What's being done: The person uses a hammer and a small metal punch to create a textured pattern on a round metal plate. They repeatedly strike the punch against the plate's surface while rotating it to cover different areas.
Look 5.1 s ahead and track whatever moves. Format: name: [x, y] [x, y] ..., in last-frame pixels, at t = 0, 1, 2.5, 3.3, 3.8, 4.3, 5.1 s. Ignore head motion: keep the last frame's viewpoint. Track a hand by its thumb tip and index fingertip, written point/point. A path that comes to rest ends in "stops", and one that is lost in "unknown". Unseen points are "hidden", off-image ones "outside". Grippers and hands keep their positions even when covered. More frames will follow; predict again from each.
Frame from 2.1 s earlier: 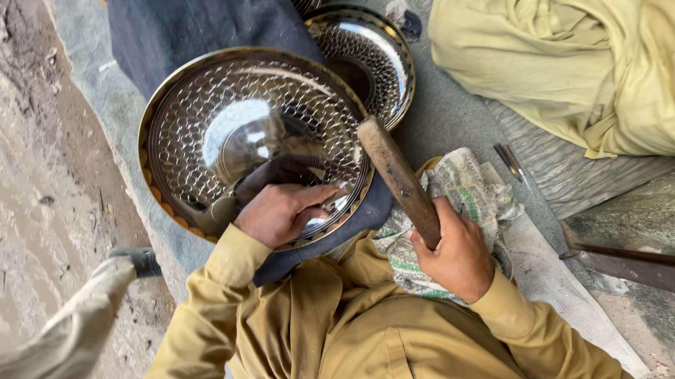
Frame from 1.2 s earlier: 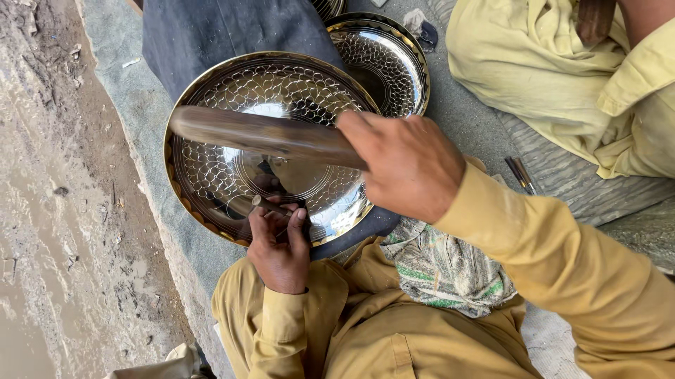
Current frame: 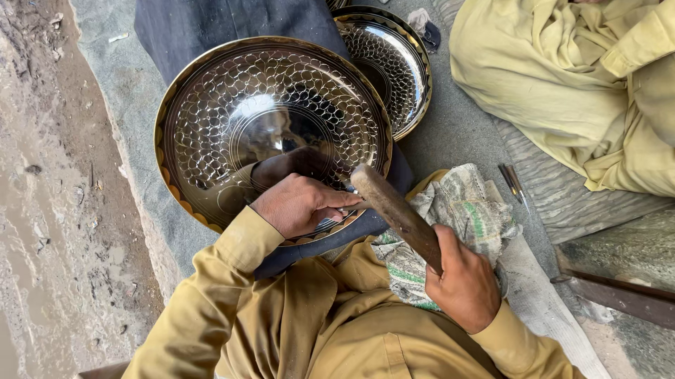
wooden mallet stick: [413, 228] [358, 137] [412, 219] [390, 160] [362, 134] [412, 138] [423, 194]
small metal punch: [348, 205] [284, 190] [352, 201] [311, 180] [282, 191] [300, 186] [354, 191]
left hand: [340, 220]/[360, 200] [312, 198]/[288, 193] [344, 217]/[362, 195] [318, 198]/[314, 175] [310, 193]/[293, 193] [318, 194]/[310, 183] [338, 205]/[361, 183]
right hand: [424, 262]/[428, 226] [390, 146]/[369, 121] [427, 253]/[433, 226] [432, 187]/[421, 158] [384, 141]/[362, 120] [418, 145]/[388, 125] [425, 231]/[438, 203]

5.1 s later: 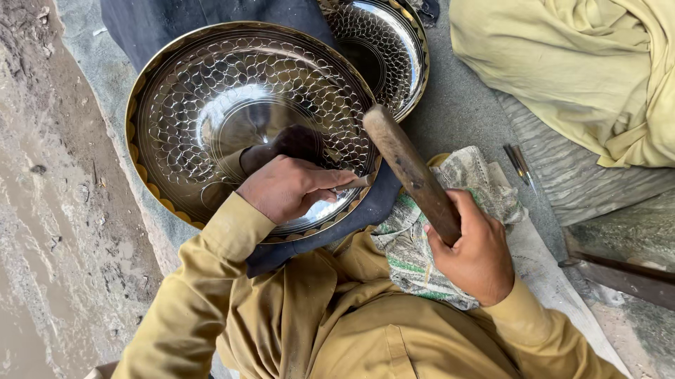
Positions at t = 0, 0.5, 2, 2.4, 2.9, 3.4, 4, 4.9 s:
wooden mallet stick: [422, 186] [419, 180] [365, 128] [397, 165] [376, 140] [298, 107] [319, 146] [360, 131]
small metal punch: [348, 185] [325, 183] [263, 187] [325, 179] [295, 175] [271, 187] hidden hidden
left hand: [331, 200]/[355, 176] [320, 194]/[330, 165] [288, 184]/[273, 172] [323, 196]/[334, 168] [297, 190]/[297, 162] [294, 191]/[277, 186] [293, 202]/[260, 193] [289, 190]/[264, 182]
right hand: [424, 226]/[438, 196] [431, 218]/[438, 194] [341, 128]/[336, 93] [423, 203]/[428, 173] [436, 176]/[424, 154] [379, 113]/[353, 81] [255, 205]/[297, 169] [344, 159]/[355, 136]

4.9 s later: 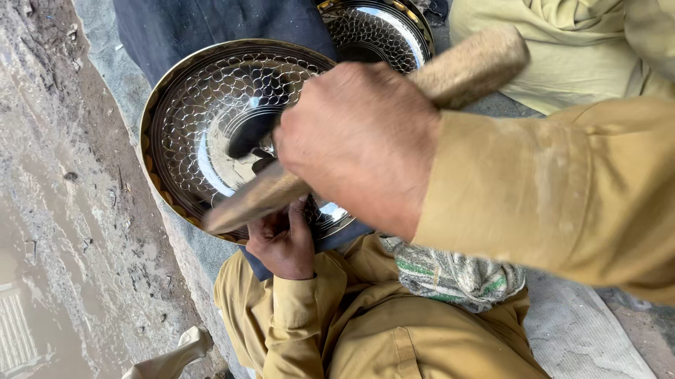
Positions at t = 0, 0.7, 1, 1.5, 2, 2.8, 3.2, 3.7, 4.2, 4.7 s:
large round patterned metal plate: [256, 142] [252, 151] [262, 150] [257, 158] [259, 158] [251, 148] [254, 146] [257, 146] stops
wooden mallet stick: [353, 137] [336, 113] [349, 83] [345, 99] [460, 158] [355, 133] [302, 162] [347, 121] [378, 124] [420, 190]
small metal punch: hidden [199, 224] [232, 212] [257, 184] [297, 162] [289, 171] [265, 203] [254, 176] [296, 174] [337, 177]
left hand: [294, 196]/[269, 190] [241, 213]/[200, 195] [266, 223]/[234, 193] [285, 201]/[254, 163] [316, 185]/[298, 142] [304, 181]/[293, 164] [291, 191]/[271, 189] [292, 188]/[256, 152] [311, 183]/[295, 155] [332, 194]/[342, 164]
right hand: [340, 165]/[349, 142] [377, 144]/[365, 104] [372, 134]/[370, 97] [361, 146]/[371, 114] [429, 200]/[452, 185] [421, 157]/[405, 122] [275, 156]/[289, 129] [385, 115]/[352, 84] [453, 148]/[427, 118] [432, 221]/[444, 202]

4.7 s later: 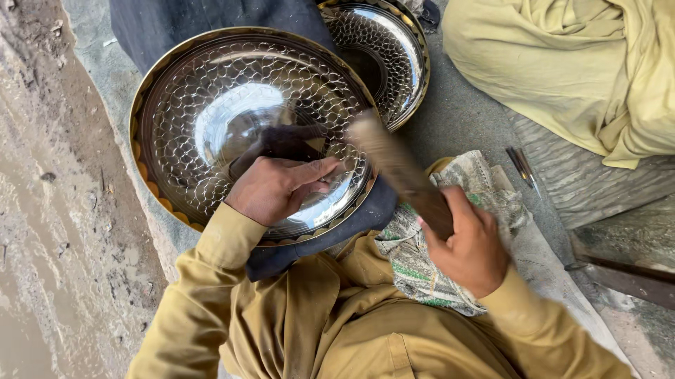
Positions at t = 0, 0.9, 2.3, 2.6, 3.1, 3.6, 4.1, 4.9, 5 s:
wooden mallet stick: [413, 189] [390, 169] [391, 200] [418, 155] [372, 167] [313, 155] [393, 178] [392, 187] [398, 162]
small metal punch: [332, 173] [305, 172] [328, 184] [308, 172] [288, 180] [256, 194] [299, 181] stops
left hand: [326, 190]/[337, 160] [306, 183]/[304, 170] [315, 196]/[334, 171] [299, 185]/[308, 159] [294, 189]/[291, 177] [285, 192]/[268, 196] [297, 191]/[296, 167] [294, 194]/[311, 171] [294, 188]/[299, 164]
right hand: [424, 221]/[437, 202] [432, 185]/[422, 160] [407, 226]/[417, 203] [433, 198]/[446, 176] [415, 178]/[395, 149] [331, 153]/[328, 134] [432, 203]/[430, 173] [420, 210]/[419, 180] [422, 203]/[416, 175]

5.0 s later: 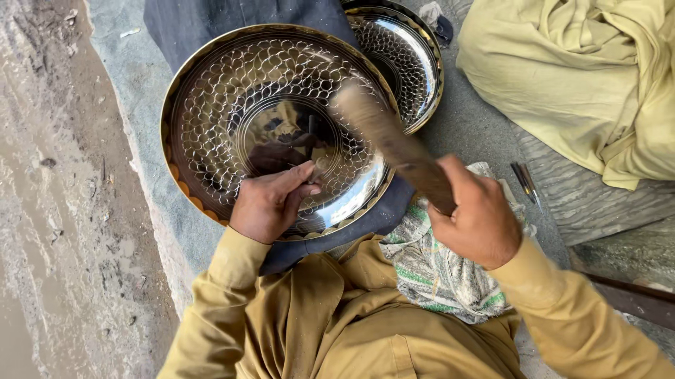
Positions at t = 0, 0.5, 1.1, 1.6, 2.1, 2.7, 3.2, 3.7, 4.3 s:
wooden mallet stick: [413, 163] [351, 148] [402, 176] [401, 201] [366, 132] [405, 202] [410, 174] [355, 152] [341, 150]
small metal punch: [313, 176] [318, 174] [325, 171] [305, 172] [286, 174] [321, 181] [311, 170] [278, 178] [262, 192]
left hand: [309, 183]/[316, 159] [296, 191]/[277, 183] [317, 188]/[328, 157] [317, 196]/[343, 177] [298, 183]/[283, 160] [315, 194]/[324, 171] [303, 185]/[314, 161] [289, 186]/[283, 177] [287, 189]/[269, 190]
right hand: [434, 204]/[430, 176] [323, 150]/[322, 133] [432, 210]/[434, 173] [409, 245]/[416, 214] [415, 166]/[410, 108] [412, 236]/[423, 214] [419, 215]/[431, 186] [404, 184]/[394, 151] [333, 134]/[339, 112]

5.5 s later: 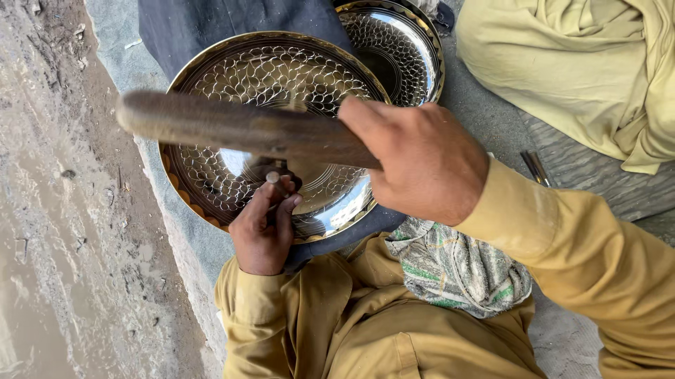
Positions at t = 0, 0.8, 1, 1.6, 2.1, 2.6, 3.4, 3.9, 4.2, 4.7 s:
wooden mallet stick: [306, 136] [325, 163] [295, 171] [271, 161] [356, 153] [384, 181] [363, 143] [307, 153] [302, 140] [344, 144]
small metal punch: [278, 184] [262, 200] [248, 217] [240, 224] [274, 190] [304, 188] [271, 193] [259, 206] [251, 214] [276, 203]
left hand: [293, 195]/[279, 172] [285, 201]/[271, 202] [278, 212]/[253, 204] [292, 210]/[256, 209] [297, 198]/[289, 192] [312, 198]/[309, 183] [295, 202]/[278, 185] [297, 211]/[249, 199] [285, 209]/[265, 211] [301, 204]/[286, 201]
right hand: [379, 154]/[362, 129] [344, 156]/[325, 143] [265, 177]/[271, 150] [228, 188]/[241, 147] [388, 160]/[361, 126] [427, 206]/[416, 177] [395, 174]/[398, 146] [267, 186]/[280, 168] [262, 177]/[276, 157] [317, 151]/[326, 131]

